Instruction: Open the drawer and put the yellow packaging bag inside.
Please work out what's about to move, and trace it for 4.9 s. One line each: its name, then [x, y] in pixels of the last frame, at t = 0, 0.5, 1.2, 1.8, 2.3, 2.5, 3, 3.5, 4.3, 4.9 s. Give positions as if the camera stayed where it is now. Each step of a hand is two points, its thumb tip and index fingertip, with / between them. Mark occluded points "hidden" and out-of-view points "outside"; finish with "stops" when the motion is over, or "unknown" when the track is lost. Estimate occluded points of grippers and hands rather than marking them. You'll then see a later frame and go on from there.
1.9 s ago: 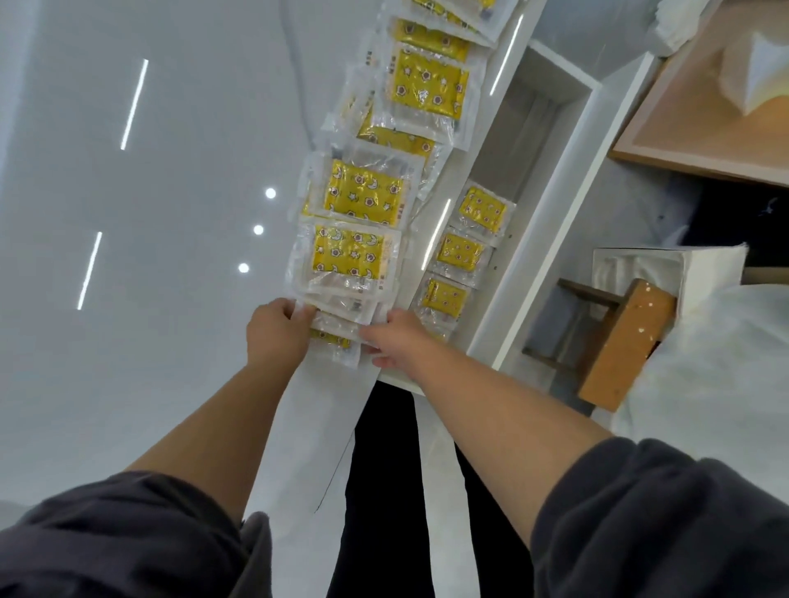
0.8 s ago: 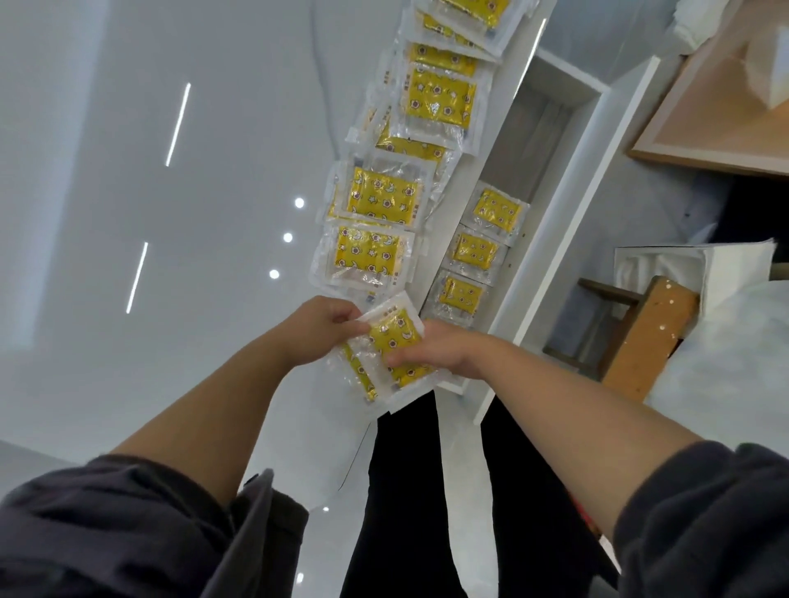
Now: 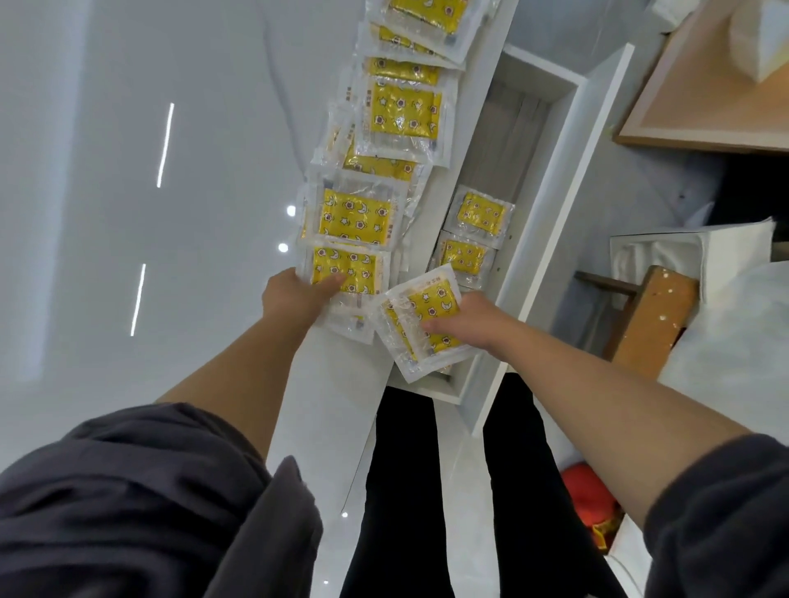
bunch of yellow packets: [422, 321] [518, 244] [499, 161] [498, 149] [502, 122] [496, 156] stops
bunch of yellow packets: [344, 274] [432, 263] [473, 212] [475, 220] [489, 182] [498, 166] [483, 197] [492, 169] [477, 215] [477, 215]
left hand: [344, 273]/[325, 279] [437, 265]/[425, 255] [468, 203]/[459, 197] [470, 208]/[470, 203] [487, 165]/[479, 164] [501, 146]/[493, 147] [476, 173]/[474, 163] [481, 151]/[479, 137] [472, 222]/[485, 217] [336, 278]/[330, 289]
right hand: [420, 324]/[421, 313] [515, 255]/[511, 242] [507, 162]/[506, 156] [528, 134]/[515, 97] [520, 140]/[510, 132] [515, 141]/[509, 141] [523, 162]/[502, 122] [519, 148]/[506, 119] [514, 173]/[500, 172] [380, 276]/[390, 277]

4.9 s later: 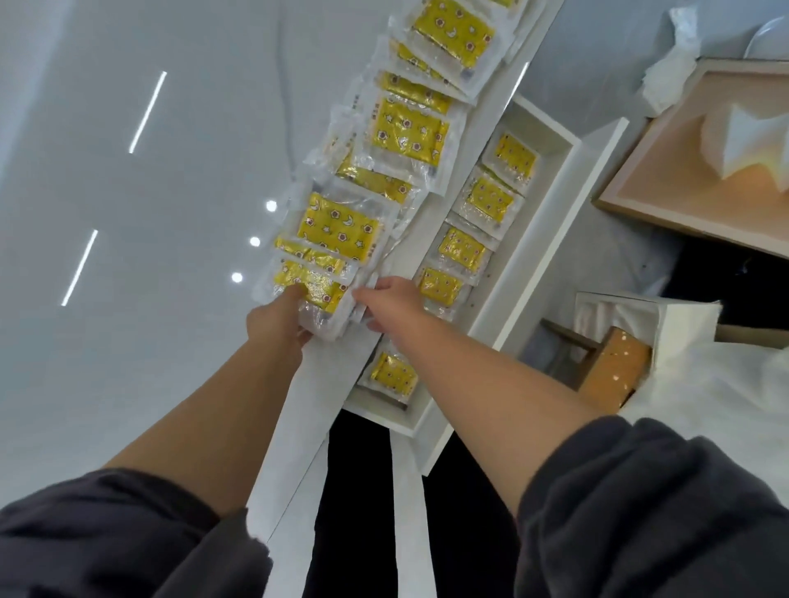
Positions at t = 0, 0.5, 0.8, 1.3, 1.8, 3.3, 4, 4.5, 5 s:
yellow packet with clear edges: [308, 286] [296, 298] [280, 336] [335, 331] [366, 321] [481, 231] [467, 221] [475, 226] [475, 226]
bunch of yellow packets: [339, 308] [330, 300] [312, 334] [282, 333] [280, 331] [426, 300] [424, 304] [415, 332] [415, 338]
left hand: [308, 288]/[299, 298] [293, 298]/[288, 294] [274, 337]/[277, 323] [304, 313]/[317, 308] [300, 326]/[301, 312] [428, 291]/[413, 300] [428, 295]/[410, 308] [413, 321]/[404, 334] [406, 345]/[418, 361]
right hand: [355, 293]/[366, 296] [324, 333]/[334, 332] [323, 332]/[339, 325] [320, 328]/[347, 304] [375, 327]/[367, 312] [464, 236]/[466, 203] [469, 244]/[442, 217] [458, 284]/[422, 269] [458, 310]/[415, 299]

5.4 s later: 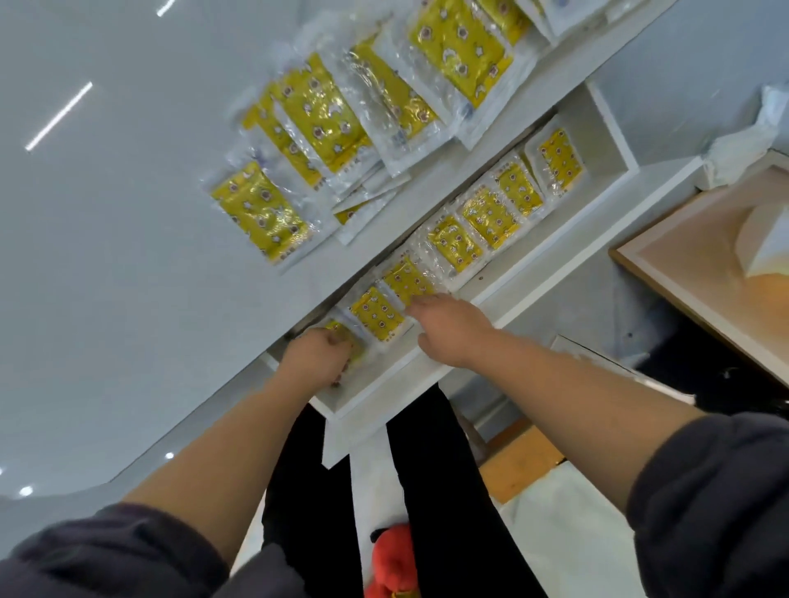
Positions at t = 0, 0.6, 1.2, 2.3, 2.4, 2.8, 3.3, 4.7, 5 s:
bunch of yellow packets: [260, 212] [273, 198] [248, 186] [109, 250] [102, 256] [95, 254] [76, 255] [346, 337] [336, 360]
bunch of yellow packets: [320, 113] [321, 107] [296, 149] [205, 209] [191, 214] [196, 217] [203, 220] [402, 301] [363, 329]
left hand: [345, 345]/[347, 362] [241, 191]/[232, 199] [248, 179]/[228, 184] [117, 232]/[94, 230] [112, 242]/[90, 238] [98, 235]/[81, 228] [95, 243]/[98, 237] [318, 343]/[313, 340] [300, 349]/[300, 343]
right hand: [427, 329]/[409, 309] [320, 221]/[322, 144] [283, 238]/[266, 185] [227, 245]/[238, 184] [223, 216]/[247, 169] [205, 224]/[245, 164] [221, 210]/[224, 199] [401, 298]/[410, 260] [370, 324]/[375, 288]

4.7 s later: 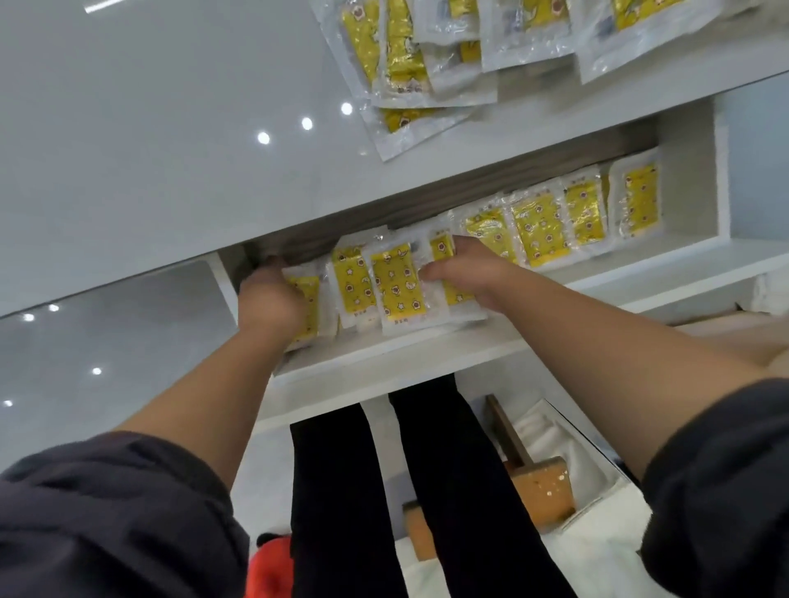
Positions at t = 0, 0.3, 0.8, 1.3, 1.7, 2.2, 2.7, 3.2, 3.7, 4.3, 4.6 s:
bunch of yellow packets: [327, 292] [306, 312] [339, 292] [346, 292] [306, 297] stops
bunch of yellow packets: [407, 280] [349, 294] [419, 270] [438, 261] [440, 259] [440, 259] [440, 259] hidden hidden hidden hidden
left hand: [290, 288]/[286, 283] [266, 284]/[270, 279] [320, 284]/[320, 232] [344, 271]/[344, 232] [400, 225]/[414, 219] outside outside outside outside outside outside
right hand: [410, 272]/[434, 239] [361, 288]/[382, 255] [409, 272]/[415, 261] [442, 260]/[486, 220] [486, 226]/[486, 221] outside outside outside outside outside outside

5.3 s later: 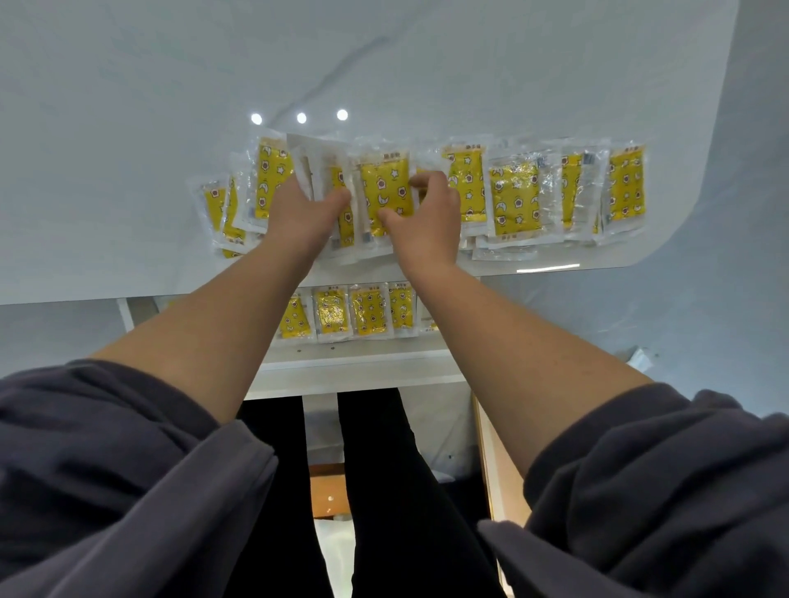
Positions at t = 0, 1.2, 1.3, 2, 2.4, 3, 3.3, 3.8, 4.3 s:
bunch of yellow packets: [335, 210] [278, 285] [262, 327] [299, 314] [285, 314] [251, 324] [248, 320] stops
bunch of yellow packets: [386, 194] [374, 270] [352, 319] [342, 312] [352, 315] [317, 327] [321, 322] [321, 322] hidden
left hand: [348, 184]/[322, 175] [281, 284]/[259, 275] [265, 330]/[253, 316] [297, 301]/[279, 310] [275, 307]/[267, 317] [235, 318]/[232, 326] [225, 310]/[218, 320] [253, 321]/[240, 332] [433, 253]/[432, 258]
right hand: [379, 207]/[409, 180] [374, 274]/[397, 249] [352, 324]/[374, 293] [352, 308]/[357, 302] [374, 312]/[381, 311] [332, 322]/[328, 285] [293, 320]/[284, 278] [319, 329]/[320, 295] [494, 252]/[493, 234]

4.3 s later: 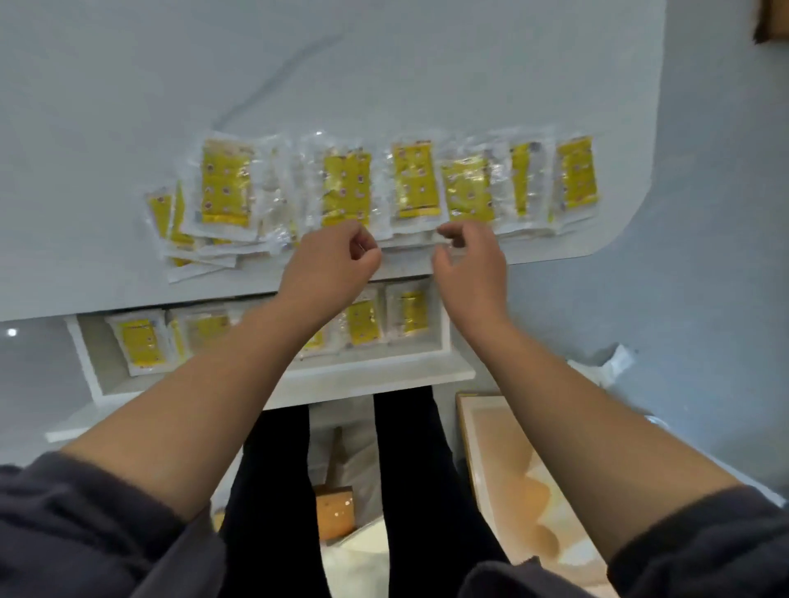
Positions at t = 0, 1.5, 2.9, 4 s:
yellow packet with clear edges: [469, 189] [512, 219] [326, 331] [305, 325]
bunch of yellow packets: [577, 173] [634, 167] [389, 302] [370, 316]
left hand: [377, 248]/[376, 253] [550, 184]/[541, 179] [317, 307]/[341, 290] [311, 305]/[319, 280]
right hand: [441, 245]/[439, 228] [604, 193]/[612, 187] [394, 316]/[404, 318] [373, 318]/[356, 286]

